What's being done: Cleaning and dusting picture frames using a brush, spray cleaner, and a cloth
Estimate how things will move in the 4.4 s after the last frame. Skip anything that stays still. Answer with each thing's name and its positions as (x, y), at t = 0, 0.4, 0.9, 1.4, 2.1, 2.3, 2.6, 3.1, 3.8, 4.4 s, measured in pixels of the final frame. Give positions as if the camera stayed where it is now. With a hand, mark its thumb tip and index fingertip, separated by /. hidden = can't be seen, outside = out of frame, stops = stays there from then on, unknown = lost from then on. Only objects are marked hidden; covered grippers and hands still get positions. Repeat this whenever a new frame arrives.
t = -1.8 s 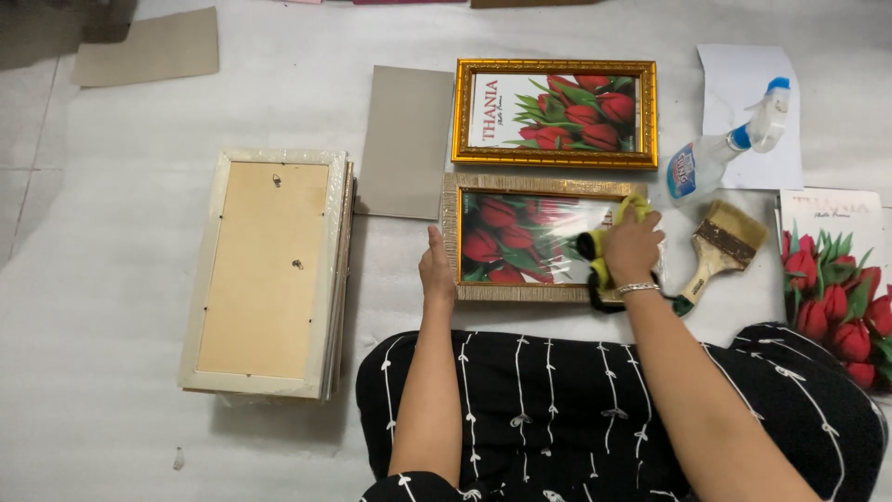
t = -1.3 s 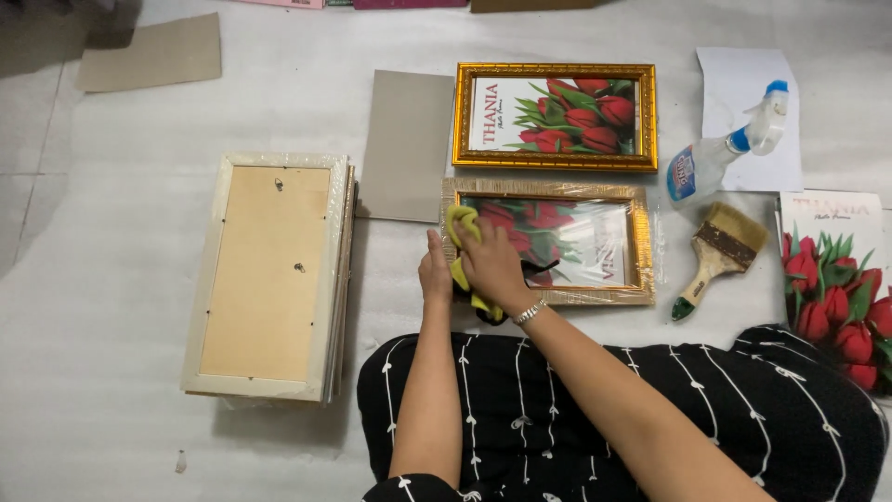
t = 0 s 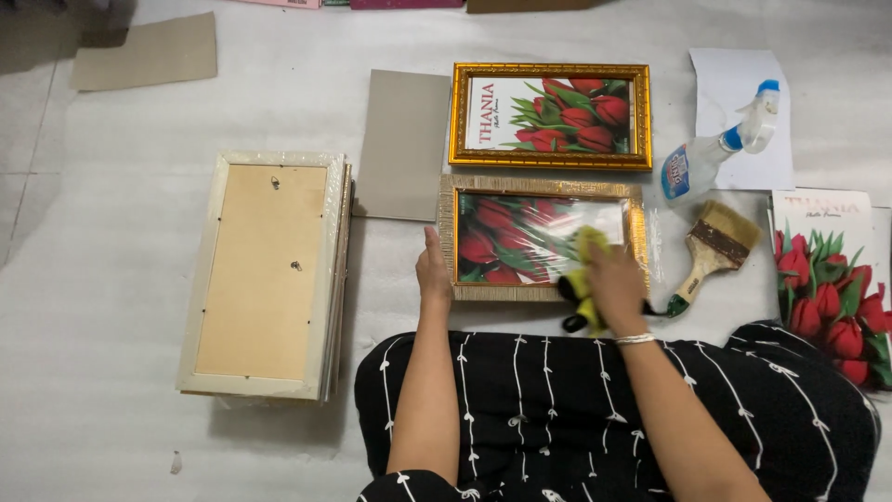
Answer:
yellow cloth with black trim: (585, 279) (510, 281) (562, 291) (502, 280) (565, 255) (473, 255) (518, 247) (542, 242) (600, 236) (598, 296)
right hand: (590, 271)/(585, 250) (519, 283)/(506, 258) (566, 286)/(551, 273) (502, 279)/(492, 267) (572, 246)/(571, 228) (481, 253)/(475, 234) (522, 234)/(522, 217) (547, 227)/(551, 204) (603, 218)/(605, 196) (598, 281)/(585, 259)

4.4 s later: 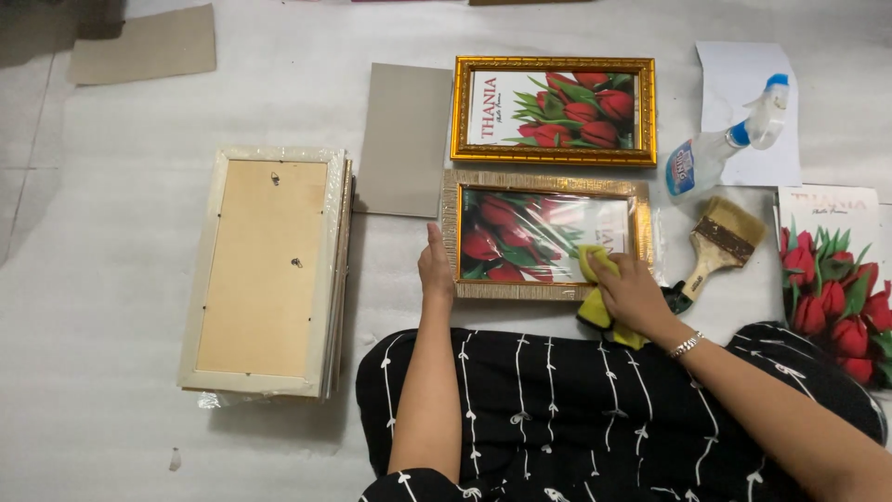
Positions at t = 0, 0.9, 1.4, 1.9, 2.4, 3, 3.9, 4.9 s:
yellow cloth with black trim: (602, 293) (549, 289) (520, 240) (535, 211) (488, 284) (472, 260) (481, 238) (545, 288)
right hand: (602, 278)/(589, 255) (543, 282)/(521, 263) (517, 232)/(507, 208) (528, 200)/(521, 183) (476, 276)/(462, 259) (470, 251)/(454, 232) (480, 225)/(464, 203) (545, 280)/(523, 266)

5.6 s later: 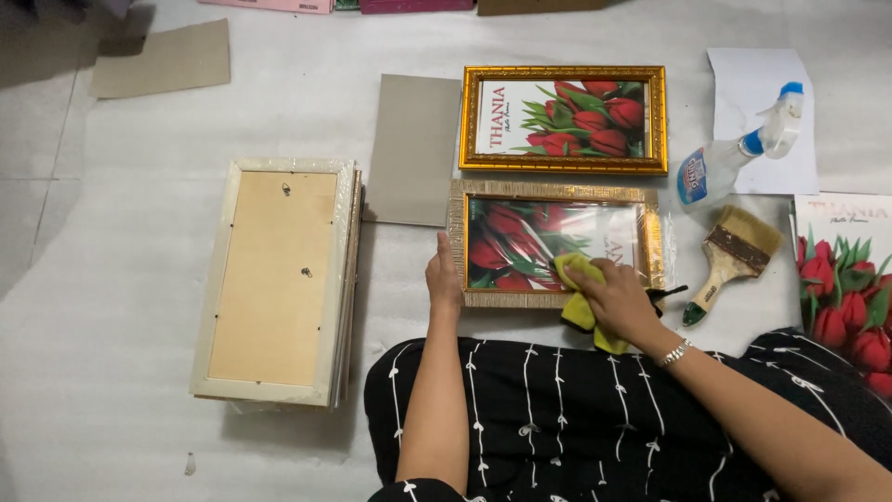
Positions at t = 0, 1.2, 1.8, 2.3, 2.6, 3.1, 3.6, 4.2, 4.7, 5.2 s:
yellow cloth with black trim: (585, 298) (623, 226) (470, 245) (612, 259) (505, 265) (575, 276) (517, 275) (503, 298) stops
left hand: (443, 229)/(452, 243) (442, 233)/(452, 243) (440, 231)/(454, 245) (436, 232)/(448, 246) (437, 235)/(447, 248) (438, 232)/(448, 246) (443, 239)/(452, 250) (438, 256)/(455, 262) (444, 258)/(454, 261) (443, 257)/(441, 261)
right hand: (587, 285)/(568, 267) (631, 212)/(639, 185) (474, 234)/(461, 202) (614, 245)/(625, 222) (505, 263)/(505, 243) (578, 273)/(575, 248) (520, 273)/(516, 245) (646, 249)/(660, 228) (652, 250)/(657, 257) (661, 249)/(643, 252)

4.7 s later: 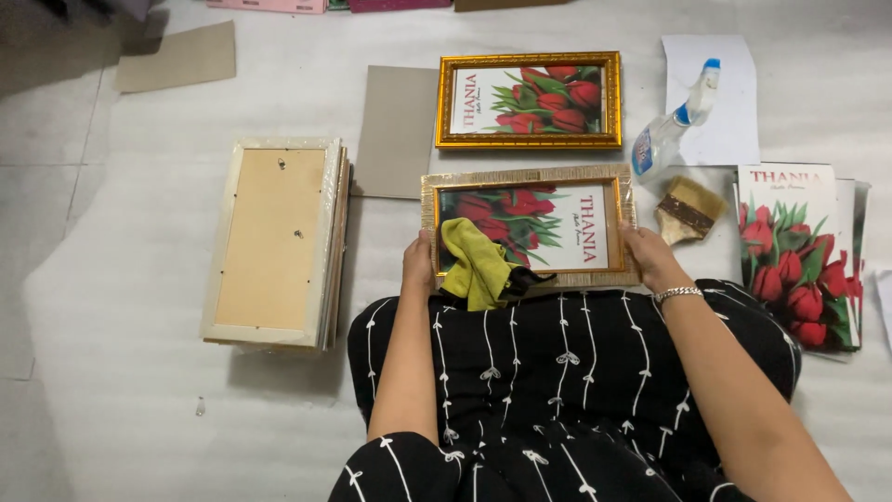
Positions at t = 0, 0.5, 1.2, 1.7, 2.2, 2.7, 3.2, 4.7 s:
yellow cloth with black trim: (478, 264) (478, 264) (531, 230) (460, 242) (585, 233) (442, 223) (563, 203) (481, 201)
left hand: (427, 229)/(438, 235) (428, 231)/(427, 238) (561, 252)/(564, 228) (482, 258)/(475, 240) (618, 255)/(616, 224) (466, 227)/(455, 204) (578, 213)/(585, 198) (495, 196)/(491, 174)
right hand: (614, 220)/(624, 230) (626, 221)/(613, 227) (618, 221)/(610, 229) (616, 216)/(608, 223) (616, 221)/(605, 226) (616, 211)/(607, 218) (615, 215)/(608, 220) (610, 207)/(602, 215)

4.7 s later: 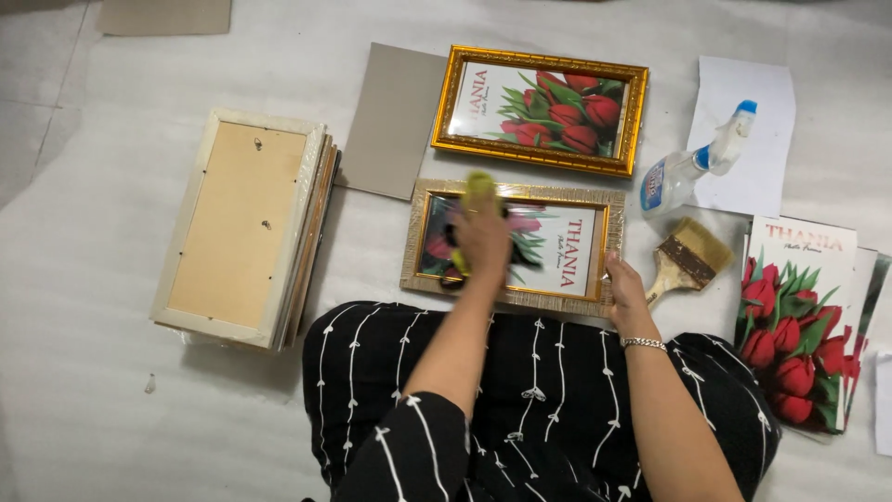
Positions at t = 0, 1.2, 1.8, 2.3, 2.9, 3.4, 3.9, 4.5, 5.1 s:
yellow cloth with black trim: (474, 223) (549, 260) (397, 254) (572, 282) (411, 254) (553, 248) (422, 228) (582, 237) (402, 213)
left hand: (492, 216)/(491, 192) (563, 271)/(576, 244) (418, 264)/(411, 238) (604, 308)/(605, 282) (429, 261)/(429, 242) (581, 261)/(580, 239) (445, 229)/(446, 212) (603, 251)/(615, 225) (426, 205)/(418, 185)

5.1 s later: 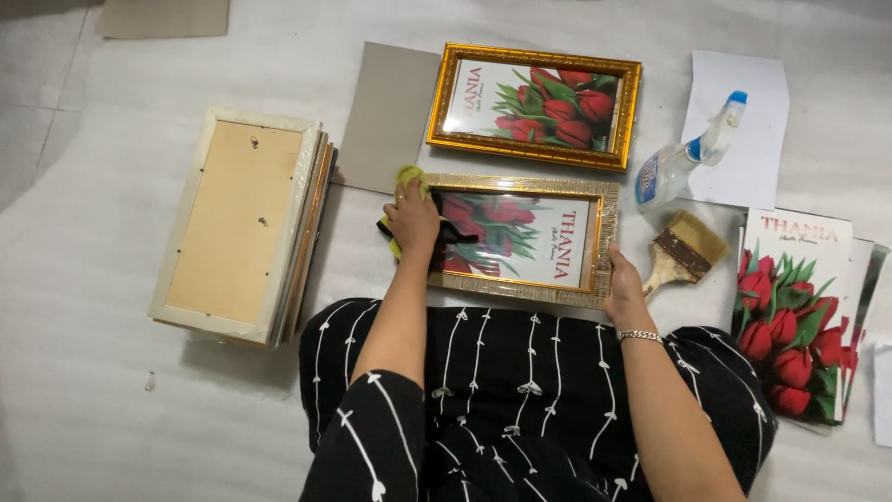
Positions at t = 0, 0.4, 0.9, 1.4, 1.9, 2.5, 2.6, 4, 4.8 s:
yellow cloth with black trim: (407, 209) (546, 210) (483, 219) (482, 239) (506, 244) (489, 258) (522, 262) (528, 235) (577, 219)
left hand: (431, 201)/(422, 181) (565, 216)/(570, 189) (498, 228)/(510, 202) (503, 234)/(507, 205) (522, 257)/(535, 232) (510, 265)/(515, 246) (544, 270)/(556, 251) (543, 256)/(557, 227) (601, 235)/(612, 207)

